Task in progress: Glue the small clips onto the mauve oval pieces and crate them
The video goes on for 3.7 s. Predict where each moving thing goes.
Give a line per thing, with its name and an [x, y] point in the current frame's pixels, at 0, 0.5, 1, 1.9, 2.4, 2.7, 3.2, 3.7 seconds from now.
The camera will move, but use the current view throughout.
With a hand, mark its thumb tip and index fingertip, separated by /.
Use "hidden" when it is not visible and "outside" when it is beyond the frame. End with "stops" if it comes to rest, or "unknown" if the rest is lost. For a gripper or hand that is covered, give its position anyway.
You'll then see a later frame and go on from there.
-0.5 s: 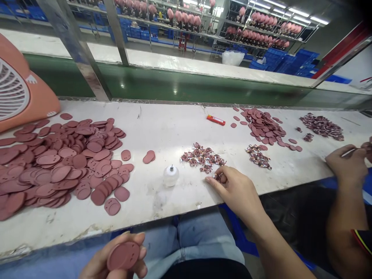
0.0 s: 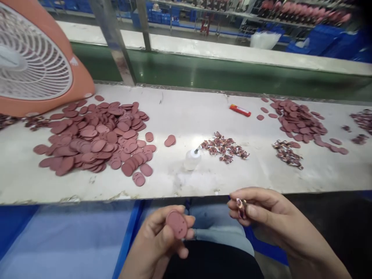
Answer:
mauve oval piece: [177, 225] [175, 240] [174, 240] [172, 236] [171, 236] [168, 233] [169, 243] [166, 243]
small brown and white clip: [241, 208] [192, 229] [184, 236] [180, 235] [177, 238] [174, 239] [175, 257] [172, 257]
left hand: [178, 223]/[182, 212] [169, 240]/[183, 231] [171, 235]/[182, 236] [167, 231]/[178, 242] [165, 230]/[177, 242] [163, 232]/[174, 246] [162, 247]/[177, 241] [160, 245]/[173, 258]
right hand: [241, 206]/[231, 199] [194, 237]/[190, 228] [189, 240]/[180, 241] [186, 239]/[181, 243] [187, 238]/[178, 246] [182, 242]/[170, 249] [183, 264]/[166, 262] [178, 258]/[163, 268]

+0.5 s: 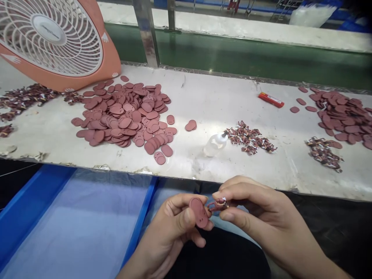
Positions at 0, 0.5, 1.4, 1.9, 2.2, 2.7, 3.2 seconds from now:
mauve oval piece: [199, 212] [197, 212] [195, 209] [193, 209] [191, 206] [192, 213] [189, 212]
small brown and white clip: [217, 205] [208, 209] [204, 208] [200, 210] [197, 211] [200, 226] [197, 225]
left hand: [194, 210]/[205, 207] [196, 206]/[203, 210] [192, 202]/[200, 215] [189, 202]/[198, 215] [188, 203]/[195, 218] [189, 214]/[199, 214] [186, 212]/[195, 227]
right hand: [219, 212]/[216, 204] [213, 215]/[206, 213] [209, 214]/[206, 215] [210, 213]/[203, 217] [206, 215]/[196, 218] [206, 233]/[194, 227] [203, 228]/[191, 231]

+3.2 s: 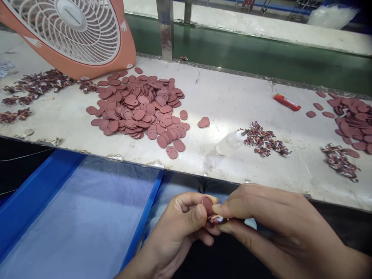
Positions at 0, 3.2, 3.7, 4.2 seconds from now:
left hand: [207, 206]/[212, 222] [88, 154]/[83, 156] [86, 154]/[81, 156] [115, 172]/[92, 162]

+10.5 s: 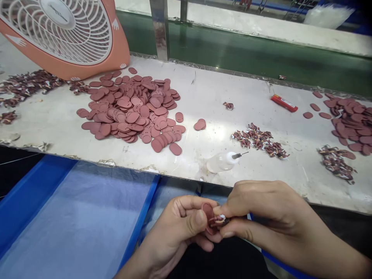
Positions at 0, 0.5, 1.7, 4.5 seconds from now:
mauve oval piece: [209, 218] [207, 221] [197, 210] hidden
small brown and white clip: [219, 221] [216, 232] [203, 222] hidden
left hand: [207, 214]/[218, 211] [206, 221]/[213, 212] [194, 210]/[208, 208] [128, 173]/[96, 158]
right hand: [223, 232]/[219, 230] [221, 244]/[216, 242] [210, 248]/[198, 218] [240, 181]/[257, 164]

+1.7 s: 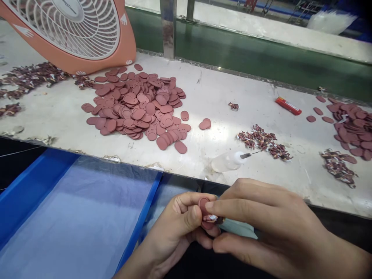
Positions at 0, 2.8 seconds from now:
left hand: [203, 208]/[215, 206] [133, 169]/[102, 153]
right hand: [220, 245]/[209, 215] [245, 181]/[262, 164]

